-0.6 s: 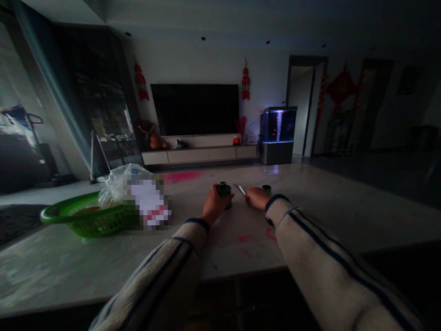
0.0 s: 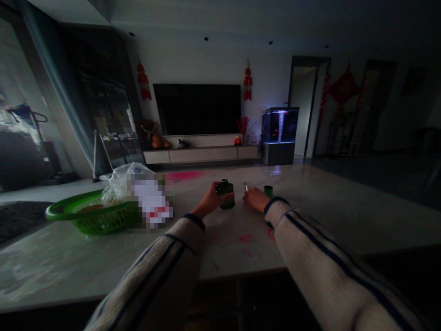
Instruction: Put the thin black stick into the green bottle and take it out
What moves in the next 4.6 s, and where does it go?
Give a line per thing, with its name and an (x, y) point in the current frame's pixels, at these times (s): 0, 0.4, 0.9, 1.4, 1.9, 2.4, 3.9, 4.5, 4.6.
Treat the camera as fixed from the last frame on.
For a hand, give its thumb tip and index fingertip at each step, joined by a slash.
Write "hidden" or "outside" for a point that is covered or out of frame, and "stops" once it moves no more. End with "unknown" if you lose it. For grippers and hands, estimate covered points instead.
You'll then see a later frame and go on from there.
thin black stick: hidden hidden hidden (264, 163) (245, 173) (234, 178) (222, 174) stops
right hand: (248, 201)/(247, 202) (242, 204)/(242, 206) (242, 200)/(242, 203) (267, 161)/(269, 162) (263, 161)/(265, 164) (245, 168)/(246, 171) (248, 196)/(249, 200) (248, 182)/(248, 182) (249, 180)/(249, 181)

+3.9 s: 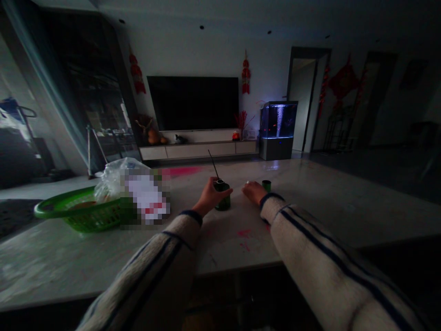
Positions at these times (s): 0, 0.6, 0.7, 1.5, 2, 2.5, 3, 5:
short white stick: (247, 184) (242, 183) (242, 184) (244, 186) (239, 173) (232, 174) (228, 179) hidden
left hand: (232, 190)/(220, 180) (231, 192)/(221, 182) (231, 192)/(221, 183) (232, 195)/(222, 182) (231, 195)/(222, 179) (233, 195)/(226, 182) (235, 195)/(229, 183) (210, 197)/(213, 195)
right hand: (245, 191)/(246, 195) (245, 177)/(245, 178) (246, 175)/(246, 176) (245, 178)/(244, 175) (245, 166)/(248, 163) (238, 166)/(239, 164) (228, 179)/(227, 180) (220, 205)/(221, 192)

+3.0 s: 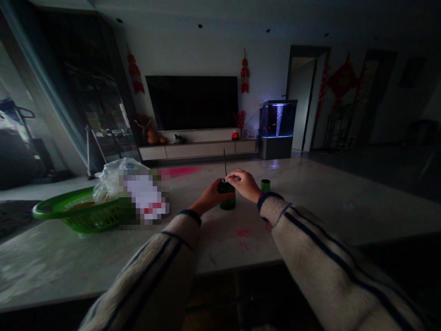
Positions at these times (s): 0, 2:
left hand: (234, 195)/(229, 183) (209, 196)/(213, 195)
right hand: (227, 179)/(226, 180) (219, 204)/(221, 192)

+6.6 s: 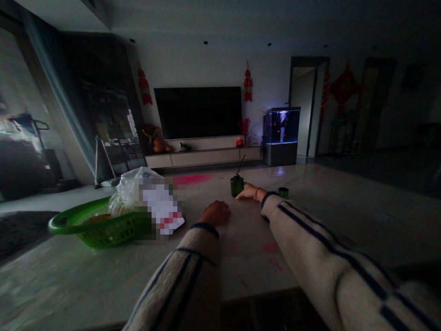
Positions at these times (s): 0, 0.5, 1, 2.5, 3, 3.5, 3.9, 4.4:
left hand: (229, 212)/(228, 208) (229, 212)/(227, 208) (229, 212)/(228, 208) (229, 212)/(228, 208) (229, 211)/(228, 207) (217, 208)/(224, 184) (217, 208)/(221, 183) (223, 210)/(221, 208)

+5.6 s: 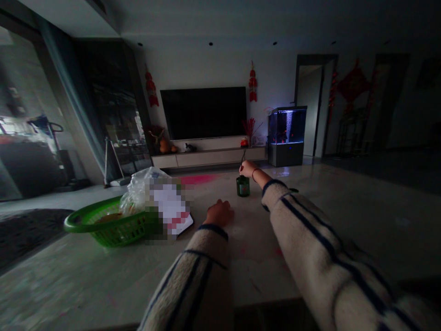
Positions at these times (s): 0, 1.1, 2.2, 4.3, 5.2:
thin black stick: (243, 161) (244, 156) (264, 198) stops
short white stick: hidden hidden hidden (243, 171) (260, 183)
right hand: (240, 173)/(240, 173) (246, 146)/(246, 149) (241, 177)/(244, 176) (243, 169)/(245, 170) (257, 168)/(256, 170)

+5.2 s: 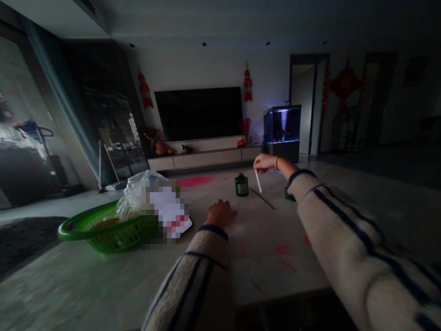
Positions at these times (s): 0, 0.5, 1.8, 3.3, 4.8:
green glass bottle: (241, 186) (241, 186) (241, 186) (245, 194) (246, 194)
green bottle cap: (289, 193) (289, 193) (290, 192) (242, 180) (242, 180)
short white stick: (258, 182) hidden (282, 199) stops
left hand: (236, 212)/(229, 209) (236, 211)/(229, 208) (236, 211)/(229, 208) (246, 208)/(238, 190) (247, 207)/(239, 190)

